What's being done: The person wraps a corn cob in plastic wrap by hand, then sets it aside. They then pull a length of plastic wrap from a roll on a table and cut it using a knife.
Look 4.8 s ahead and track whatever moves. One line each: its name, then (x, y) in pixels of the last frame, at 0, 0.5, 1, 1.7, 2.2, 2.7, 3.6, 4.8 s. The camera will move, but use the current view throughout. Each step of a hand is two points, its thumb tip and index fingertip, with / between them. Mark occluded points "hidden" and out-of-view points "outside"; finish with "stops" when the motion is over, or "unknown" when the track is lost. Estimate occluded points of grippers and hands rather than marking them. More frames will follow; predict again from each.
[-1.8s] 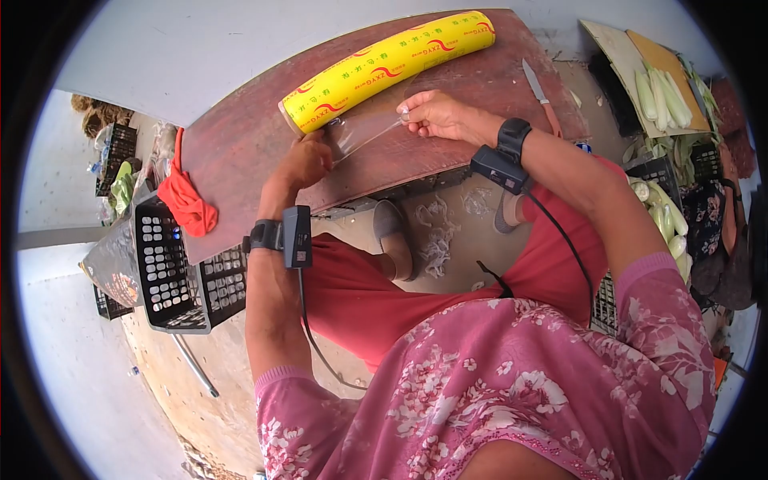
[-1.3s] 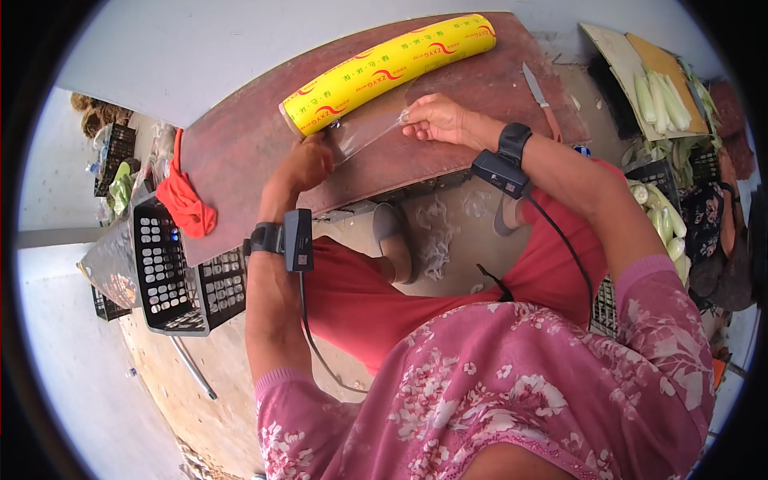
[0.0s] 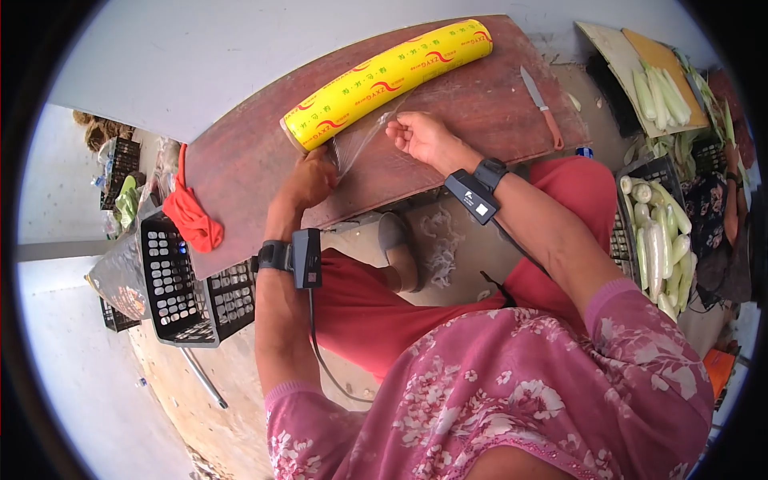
yellow roll of plastic wrap: (383, 76) (384, 78) (380, 77) (380, 78) (374, 72) (380, 78) (391, 80) (381, 94)
left hand: (326, 191)/(332, 186) (326, 195)/(329, 190) (322, 192)/(326, 187) (323, 191)/(326, 187) (312, 179)/(319, 178) (326, 191)/(331, 187) (347, 194)/(347, 190) (380, 200)/(374, 195)
right hand: (398, 119)/(394, 119) (384, 131)/(374, 123) (373, 122)/(372, 122) (382, 108)/(380, 109) (393, 122)/(395, 113) (382, 110)/(385, 113) (388, 122)/(391, 119) (394, 126)/(393, 125)

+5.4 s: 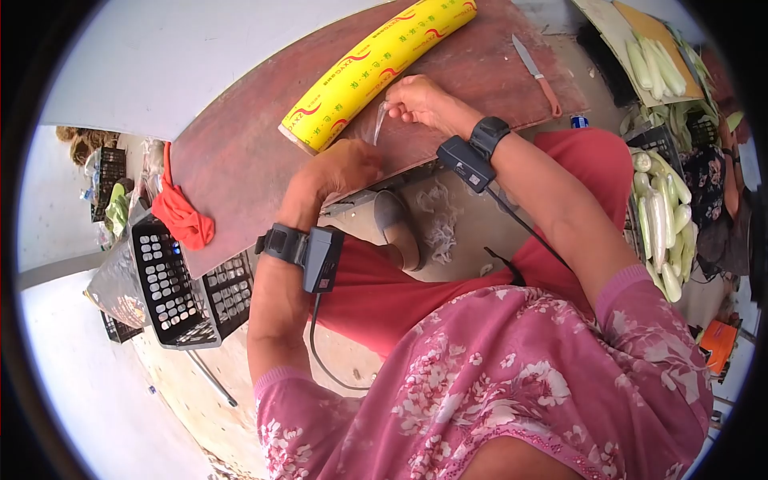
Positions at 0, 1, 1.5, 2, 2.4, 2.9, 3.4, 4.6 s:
left hand: (376, 176)/(379, 171) (381, 119)/(379, 107) (376, 122)/(381, 112) (377, 122)/(383, 110) (381, 125)/(380, 111) (391, 135)/(397, 113) (390, 150)/(406, 124) (392, 150)/(401, 104)
right hand: (388, 100)/(387, 98) (389, 95)/(387, 94) (394, 87)/(395, 86) (390, 98)/(390, 96) (403, 100)/(406, 99) (409, 102)/(409, 103) (427, 105)/(425, 100) (423, 107)/(424, 108)

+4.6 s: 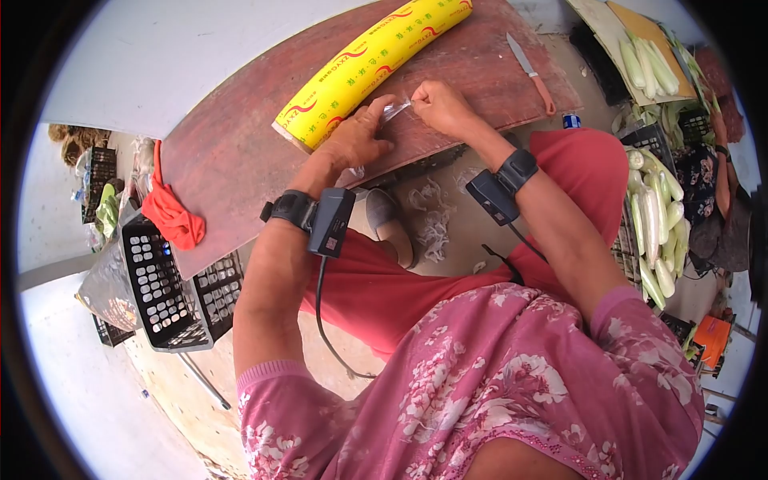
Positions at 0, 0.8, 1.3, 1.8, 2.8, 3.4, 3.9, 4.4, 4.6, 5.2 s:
left hand: (386, 147)/(396, 100) (386, 154)/(403, 123) (394, 130)/(383, 113) (391, 122)/(384, 116) (400, 130)/(391, 110) (395, 119)/(396, 118) (397, 118)/(393, 116) (390, 109)/(387, 96) (394, 111)/(386, 98) (398, 109)/(395, 106)
right hand: (418, 103)/(419, 105) (397, 97)/(404, 94) (394, 95)/(397, 93) (414, 105)/(415, 98) (410, 108)/(406, 104) (405, 98)/(406, 98) (400, 102)/(404, 111) (414, 110)/(415, 112) (417, 112)/(416, 117) (408, 100)/(406, 106)

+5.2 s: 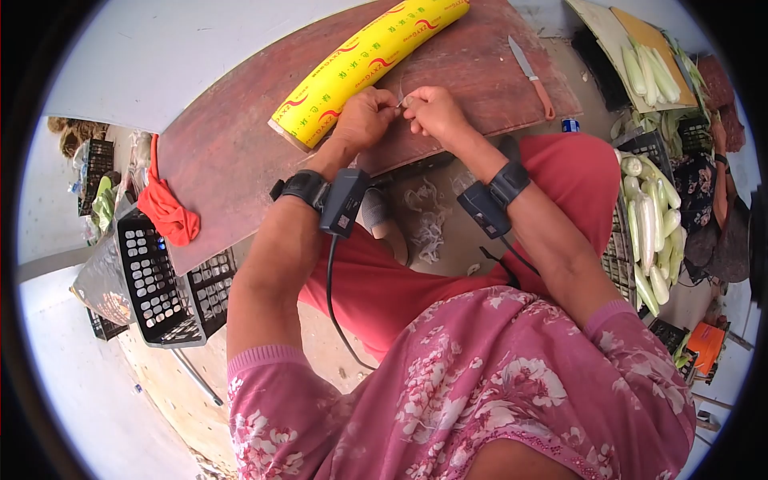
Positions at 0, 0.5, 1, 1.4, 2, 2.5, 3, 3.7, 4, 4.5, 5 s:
right hand: (406, 101)/(404, 107) (399, 91)/(400, 98) (415, 90)/(412, 101) (404, 101)/(402, 103) (405, 100)/(404, 104) (403, 96)/(401, 98) (399, 100)/(399, 102) (399, 100)/(400, 102) (399, 102)/(399, 103) (400, 103)/(402, 109) (426, 105)/(426, 109)

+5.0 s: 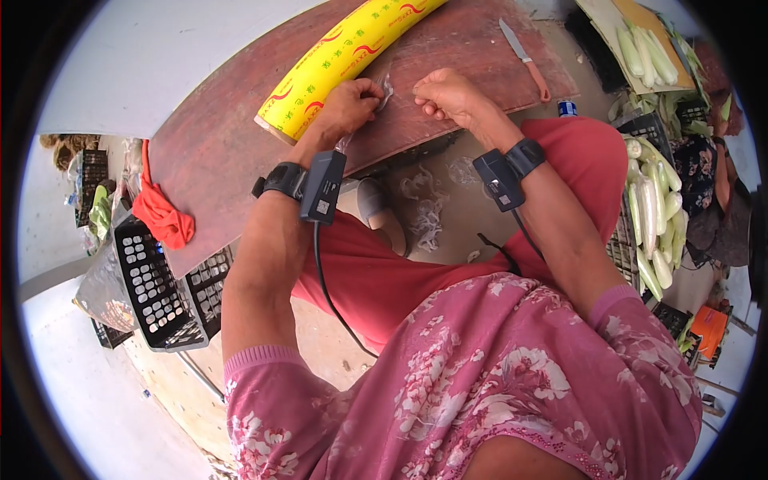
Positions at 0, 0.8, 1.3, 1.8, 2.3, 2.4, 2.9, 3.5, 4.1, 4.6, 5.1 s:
yellow roll of plastic wrap: (347, 50) (349, 51) (349, 51) (352, 49) (335, 55) (329, 59) (325, 66) (324, 68) (342, 75) (343, 51) (338, 48)
left hand: (378, 103)/(381, 99) (384, 106)/(378, 96) (385, 109)/(381, 107) (383, 107)/(381, 107) (362, 99)/(364, 96) (354, 112)/(355, 108) (360, 128)/(352, 122) (358, 132)/(355, 130) (351, 156)/(349, 148) (315, 153)/(317, 141) (281, 158)/(282, 126)
right hand: (416, 91)/(416, 95) (395, 85)/(395, 93) (402, 82)/(404, 87) (396, 85)/(397, 91) (397, 79)/(399, 82) (400, 84)/(401, 88) (400, 84)/(402, 77) (398, 80)/(393, 74) (405, 97)/(397, 93) (377, 91)/(368, 87) (372, 122)/(358, 122)

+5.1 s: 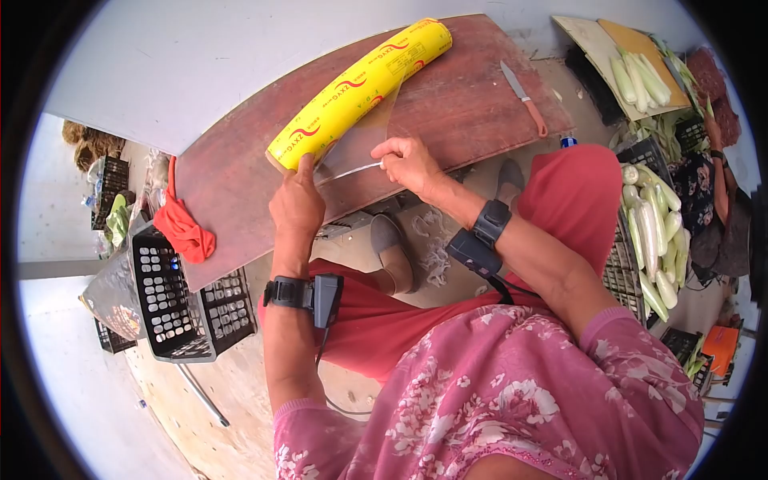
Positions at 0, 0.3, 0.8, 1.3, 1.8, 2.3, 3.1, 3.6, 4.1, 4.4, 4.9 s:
yellow roll of plastic wrap: (359, 90) (369, 105) (372, 116) (384, 126) stops
left hand: (305, 186)/(307, 158) (329, 206)/(331, 194) (331, 218)/(333, 213) (343, 231)/(342, 228) (349, 226)/(347, 225) (349, 229)/(347, 223) stops
right hand: (386, 158)/(374, 158) (403, 171)/(392, 172) (408, 181)/(406, 173) (414, 182)/(408, 180) (417, 189)/(412, 188) (423, 181)/(416, 177) (424, 194)/(416, 187) (375, 207)/(379, 207) (376, 211)/(380, 207) stops

